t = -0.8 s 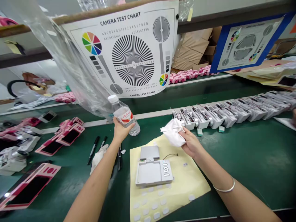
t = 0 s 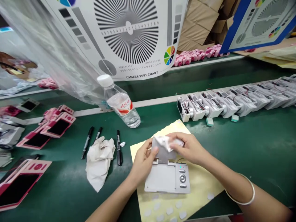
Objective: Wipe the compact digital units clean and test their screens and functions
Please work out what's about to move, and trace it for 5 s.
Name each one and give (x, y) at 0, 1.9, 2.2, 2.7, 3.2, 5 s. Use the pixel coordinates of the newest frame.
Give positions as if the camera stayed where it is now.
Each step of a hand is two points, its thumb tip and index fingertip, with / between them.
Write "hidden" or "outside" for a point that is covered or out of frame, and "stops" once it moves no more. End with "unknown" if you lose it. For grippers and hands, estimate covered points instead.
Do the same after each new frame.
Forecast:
white wiping cloth: (166, 143) (191, 128) stops
white compact camera: (166, 175) (167, 179) (166, 177) (162, 177) (173, 183) (166, 168)
left hand: (162, 146)/(161, 141) (157, 151)/(157, 148) (157, 150)/(156, 146) (153, 150)/(154, 146) (154, 175)/(159, 167) (155, 148)/(156, 144)
right hand: (172, 145)/(169, 144) (191, 129)/(190, 119) (197, 150)/(191, 153) (187, 134)/(180, 130) (163, 134)/(160, 135) (175, 140)/(176, 145)

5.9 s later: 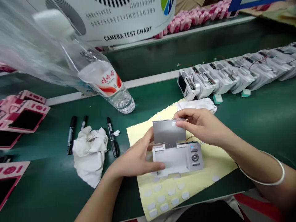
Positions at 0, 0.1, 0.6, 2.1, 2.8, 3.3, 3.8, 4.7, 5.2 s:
white compact camera: (177, 155) (175, 154) (175, 160) (182, 153) (181, 154) (184, 159) (187, 156) (192, 153) (183, 142)
left hand: (166, 159)/(165, 124) (164, 159)/(166, 124) (160, 143)/(164, 136) (162, 155)/(172, 138) (167, 159)/(174, 141) (166, 163)/(176, 144) (175, 171)/(168, 142) (187, 169)/(172, 145) (178, 155)/(164, 140)
right hand: (175, 122)/(174, 126) (176, 120)/(174, 124) (187, 148)/(183, 146) (198, 161)/(197, 143) (197, 164)/(195, 145) (199, 171)/(199, 150) (207, 176)/(205, 137) (216, 159)/(202, 132) (212, 143)/(203, 142)

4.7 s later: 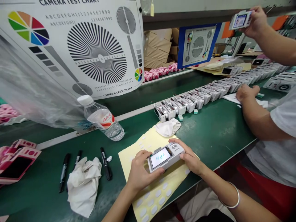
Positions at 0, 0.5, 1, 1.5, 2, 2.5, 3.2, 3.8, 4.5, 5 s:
white compact camera: (166, 156) (157, 149) (143, 146) (149, 154) outside outside outside outside hidden hidden
white compact camera: (160, 112) (160, 112) (160, 112) (160, 112) (160, 112) (160, 112) (156, 111) (155, 143) (137, 142) (147, 148)
small black memory card: hidden hidden (164, 154) (164, 154) (164, 154) (164, 154) (164, 154) (164, 154) (163, 145) (162, 139)
left hand: (162, 167)/(153, 155) (156, 159)/(144, 148) (142, 155)/(128, 146) (144, 160)/(128, 147) (129, 149)/(117, 138) unknown
right hand: (178, 154)/(170, 140) (173, 144)/(171, 147) (166, 146)/(165, 142) (164, 159)/(151, 134) outside outside (150, 119)/(151, 113) (156, 131)/(154, 129) (167, 150)/(165, 152) (161, 140)/(166, 137)

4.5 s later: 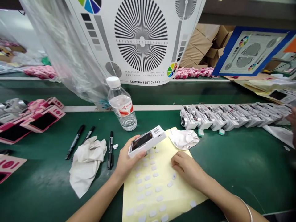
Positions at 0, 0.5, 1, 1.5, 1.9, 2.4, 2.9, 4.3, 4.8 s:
white compact camera: (147, 142) (157, 153) (156, 155) (157, 156) (161, 158) (162, 159) (165, 164) (170, 177) (176, 188)
small black memory card: (176, 160) (178, 153) (177, 154) (178, 154) hidden hidden hidden hidden hidden
left hand: (145, 150)/(139, 136) (157, 163)/(144, 141) (158, 163)/(143, 142) (158, 165)/(144, 143) (160, 166)/(154, 150) (159, 166)/(154, 149) (163, 175)/(157, 152) (154, 178)/(157, 165) (145, 177)/(149, 184)
right hand: (176, 164)/(174, 167) (177, 155)/(182, 152) (177, 155)/(182, 154) (177, 153)/(182, 152) (179, 152)/(172, 140) (179, 157)/(170, 139) (184, 159)/(174, 142) (187, 189)/(179, 168) unknown

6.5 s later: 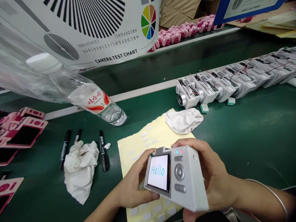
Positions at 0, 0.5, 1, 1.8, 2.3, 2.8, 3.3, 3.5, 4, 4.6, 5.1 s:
white wiping cloth: (184, 120) (184, 120) (184, 120) (184, 120) (184, 120) (184, 120) (184, 123) (187, 138) (158, 161) (178, 134) (184, 147)
white compact camera: (173, 176) (173, 182) (170, 183) (172, 166) (161, 163) (160, 162) (152, 150) (151, 150) (153, 162) (156, 154) (160, 155)
left hand: (160, 196)/(161, 151) (165, 187)/(163, 153) (161, 178)/(158, 145) (159, 189)/(157, 144) (125, 207)/(147, 147) (136, 209)/(152, 149) (147, 177)/(152, 150) (151, 177)/(151, 146) (155, 187)/(154, 147) (157, 182)/(151, 144) (159, 184)/(152, 146)
right hand: outside/(181, 144) (177, 214)/(168, 172) (177, 211)/(178, 171) unknown

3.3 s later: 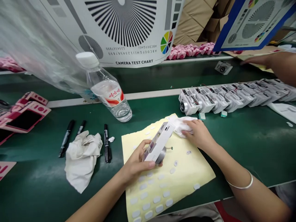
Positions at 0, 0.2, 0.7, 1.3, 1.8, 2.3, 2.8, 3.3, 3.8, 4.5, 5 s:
white wiping cloth: (184, 126) (189, 136) (164, 153) (183, 131) (186, 143) (170, 157) (185, 150) (195, 133) stops
white compact camera: (158, 144) (158, 144) (159, 153) (161, 148) (164, 149) (159, 145) (163, 151) (162, 148) (165, 149) stops
left hand: (155, 163)/(157, 145) (159, 164)/(156, 142) (162, 172)/(158, 143) (162, 169)/(156, 141) (165, 171)/(156, 142) (163, 168)/(158, 143) (161, 176)/(158, 142) (148, 164)/(151, 135) (158, 166)/(151, 137) stops
right hand: (186, 128)/(185, 121) (185, 135)/(180, 135) (163, 143)/(158, 142) (171, 135)/(171, 132) (178, 123)/(171, 122) (166, 158)/(153, 155) (180, 131)/(175, 114) (180, 150)/(171, 123) (179, 147)/(178, 130) stops

